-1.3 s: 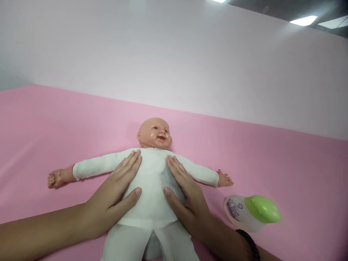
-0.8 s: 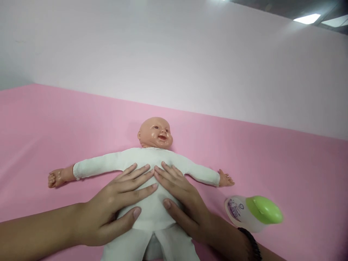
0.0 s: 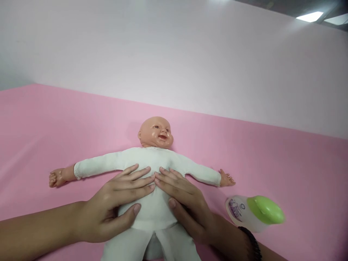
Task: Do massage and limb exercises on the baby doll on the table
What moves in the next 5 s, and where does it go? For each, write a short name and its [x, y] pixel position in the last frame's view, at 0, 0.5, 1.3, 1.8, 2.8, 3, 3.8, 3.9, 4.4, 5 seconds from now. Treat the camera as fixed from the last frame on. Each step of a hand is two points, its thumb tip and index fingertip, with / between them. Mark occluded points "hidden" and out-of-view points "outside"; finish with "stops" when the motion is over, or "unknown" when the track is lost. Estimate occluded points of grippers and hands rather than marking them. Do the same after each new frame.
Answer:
left hand: [137, 203]/[162, 186] [137, 188]/[152, 166] [140, 194]/[147, 160] [133, 219]/[162, 194] [136, 177]/[141, 149] [129, 169]/[135, 146] [91, 155]/[98, 143] [92, 150]/[94, 138] [106, 136]/[114, 139] [121, 173]/[135, 164]
right hand: [170, 201]/[154, 179] [174, 184]/[166, 171] [165, 189]/[166, 158] [173, 201]/[156, 185] [166, 173]/[170, 149] [176, 164]/[178, 153] [207, 156]/[203, 149] [206, 154]/[203, 147] [211, 152]/[215, 139] [183, 183]/[171, 170]

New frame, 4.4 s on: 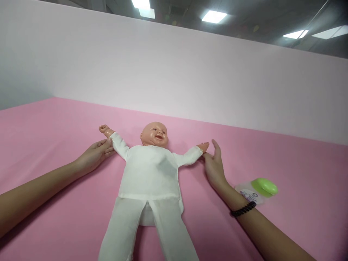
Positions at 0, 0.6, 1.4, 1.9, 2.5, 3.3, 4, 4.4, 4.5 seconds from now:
left hand: [114, 138]/[119, 142] [125, 168]/[137, 160] [115, 142]/[118, 144] [124, 169]/[135, 159] [114, 142]/[117, 140] [115, 142]/[119, 142] [125, 173]/[134, 166] [114, 144]/[113, 139] [113, 143]/[115, 142]
right hand: [202, 153]/[206, 142] [176, 177]/[165, 164] [189, 153]/[193, 148] [180, 174]/[168, 163] [189, 153]/[192, 150] [191, 153]/[195, 149] [174, 175]/[165, 169] [190, 154]/[200, 148] [191, 153]/[198, 151]

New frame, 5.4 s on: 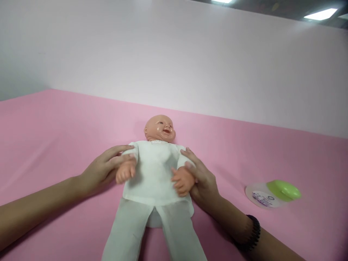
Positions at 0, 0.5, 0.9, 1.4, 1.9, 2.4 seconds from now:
left hand: [126, 167]/[133, 155] [114, 139]/[112, 138] [127, 171]/[135, 162] [109, 137]/[110, 136] [101, 137]/[96, 140] [102, 136]/[101, 139]
right hand: [181, 172]/[182, 161] [200, 150]/[210, 143] [175, 179]/[174, 172] [208, 152]/[215, 147] [219, 151]/[221, 152] [219, 151]/[220, 153]

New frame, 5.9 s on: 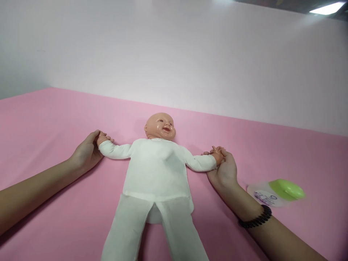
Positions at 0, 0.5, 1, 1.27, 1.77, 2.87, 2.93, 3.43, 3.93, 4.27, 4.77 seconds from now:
left hand: [103, 133]/[103, 137] [108, 135]/[107, 135] [106, 132]/[95, 132] [108, 132]/[105, 127] [117, 136]/[128, 132] [119, 168]/[125, 158] [120, 171]/[124, 162] [121, 161]/[123, 147] [136, 134]/[129, 136] [137, 122]/[136, 122] [113, 182]/[125, 181]

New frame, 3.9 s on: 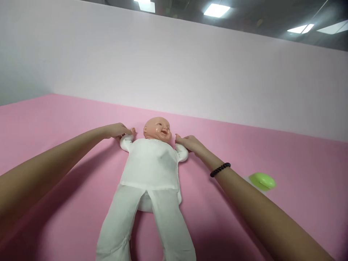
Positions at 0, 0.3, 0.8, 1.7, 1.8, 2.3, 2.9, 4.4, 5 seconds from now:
baby doll in white outfit: [151, 176] [150, 176] [150, 177] [147, 173] [146, 173] [150, 177] [150, 175] [149, 185] [147, 188]
left hand: [134, 135]/[127, 137] [134, 124]/[133, 124] [111, 176]/[122, 176] [133, 131]/[128, 131] [133, 128]/[129, 128] [103, 185]/[114, 188] [134, 123]/[131, 121] outside/[115, 260] unknown
right hand: [174, 139]/[182, 145] [185, 130]/[184, 130] [198, 199]/[182, 197] [179, 141]/[181, 144] [179, 136]/[180, 140] [196, 198]/[185, 200] [184, 128]/[183, 130] [201, 154]/[201, 156] [208, 143]/[207, 142]

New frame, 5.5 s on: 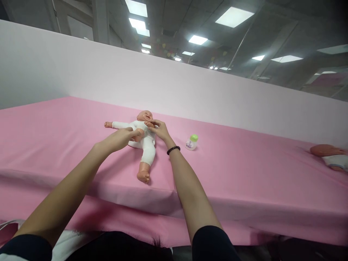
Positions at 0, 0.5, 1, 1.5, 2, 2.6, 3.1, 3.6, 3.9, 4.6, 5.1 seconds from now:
left hand: [135, 138]/[140, 138] [110, 177]/[120, 170] [125, 137]/[133, 137] [116, 145]/[123, 141] [111, 162]/[119, 157] [124, 138]/[131, 137] [110, 169]/[117, 163] [134, 136]/[141, 135] [126, 138]/[132, 136] [118, 144]/[123, 140] [126, 136]/[131, 135]
right hand: [147, 126]/[147, 121] [175, 130]/[176, 129] [158, 117]/[159, 113] [168, 119]/[167, 117] [172, 122]/[173, 123] [154, 119]/[153, 116] unknown

